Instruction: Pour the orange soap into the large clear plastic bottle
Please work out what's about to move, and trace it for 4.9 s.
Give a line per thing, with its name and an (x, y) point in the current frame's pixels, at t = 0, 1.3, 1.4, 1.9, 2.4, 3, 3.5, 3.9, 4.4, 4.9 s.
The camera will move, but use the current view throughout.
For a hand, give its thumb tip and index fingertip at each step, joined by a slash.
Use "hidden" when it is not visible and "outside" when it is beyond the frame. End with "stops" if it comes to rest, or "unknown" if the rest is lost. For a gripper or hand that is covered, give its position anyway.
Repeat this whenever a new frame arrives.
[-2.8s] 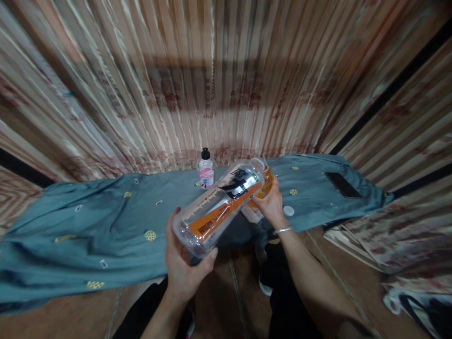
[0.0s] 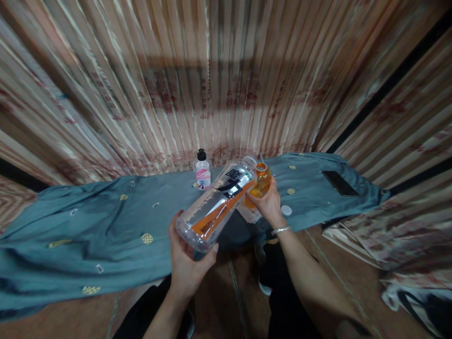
large clear plastic bottle with orange label: (217, 205) (208, 199) (207, 201) (202, 199) (199, 202) (200, 201) (199, 199) (199, 200) (198, 204) (208, 205)
small orange soap bottle: (259, 185) (253, 180) (253, 181) (250, 180) (253, 179) (249, 180) (251, 181) (247, 182) (251, 185) (256, 184)
left hand: (216, 243)/(183, 215) (187, 226)/(187, 211) (186, 227)/(185, 211) (182, 224)/(178, 209) (182, 229)/(177, 211) (183, 229)/(176, 211) (181, 223)/(181, 209) (184, 222)/(180, 214) (179, 226)/(177, 210) (186, 226)/(186, 221)
right hand: (245, 191)/(264, 175) (239, 191)/(256, 174) (238, 192)/(256, 173) (238, 191)/(255, 172) (243, 192)/(257, 169) (238, 192)/(253, 169) (242, 195)/(253, 173) (241, 198)/(251, 173) (243, 199)/(257, 172) (245, 197)/(258, 172)

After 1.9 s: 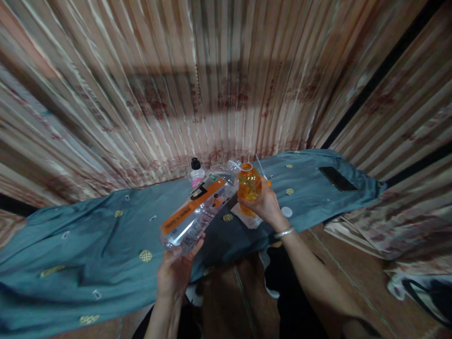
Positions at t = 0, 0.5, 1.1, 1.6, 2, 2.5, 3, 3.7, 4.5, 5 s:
large clear plastic bottle with orange label: (201, 211) (197, 215) (198, 213) (197, 211) (197, 213) (197, 216) (206, 218) (207, 225) (201, 223) (200, 223)
small orange soap bottle: (249, 186) (251, 183) (247, 186) (249, 187) (245, 187) (250, 190) (255, 189) (257, 193) stops
left hand: (180, 241)/(176, 224) (181, 248)/(174, 226) (182, 246)/(174, 226) (179, 242)/(179, 224) (182, 241)/(178, 230) (178, 245)/(175, 225) (185, 245)/(185, 237) (195, 267)/(178, 229) (185, 262)/(175, 231) (184, 260)/(176, 234)
right hand: (237, 198)/(252, 176) (242, 198)/(254, 173) (237, 199)/(250, 174) (241, 202)/(250, 178) (240, 205)/(248, 178) (243, 205)/(254, 176) (245, 203)/(256, 176) (247, 207)/(252, 177) (252, 209)/(253, 178) (251, 211)/(252, 178)

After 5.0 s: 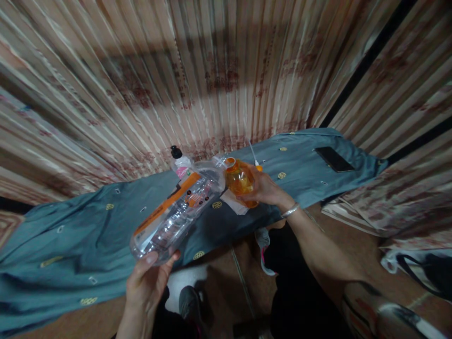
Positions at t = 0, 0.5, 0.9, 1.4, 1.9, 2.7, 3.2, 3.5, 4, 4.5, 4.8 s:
large clear plastic bottle with orange label: (179, 213) (178, 213) (177, 213) (182, 218) (190, 219) (189, 219) (190, 215) (195, 214) (199, 213) stops
small orange soap bottle: (241, 182) (240, 181) (241, 178) (246, 181) (250, 182) (250, 183) (250, 179) (253, 180) (256, 178) stops
left hand: (159, 250)/(156, 225) (159, 248)/(157, 230) (159, 246)/(154, 226) (169, 254)/(158, 227) (179, 261)/(158, 227) (178, 261)/(158, 226) (182, 254)/(158, 222) (188, 253)/(161, 227) (192, 253)/(165, 224) (193, 253)/(170, 224) (195, 254)/(172, 225)
right hand: (236, 198)/(237, 165) (236, 198)/(237, 165) (235, 194)/(238, 163) (236, 197)/(241, 163) (238, 197)/(242, 167) (238, 197)/(242, 165) (236, 193)/(243, 162) (237, 192)/(244, 162) (240, 192)/(246, 164) stops

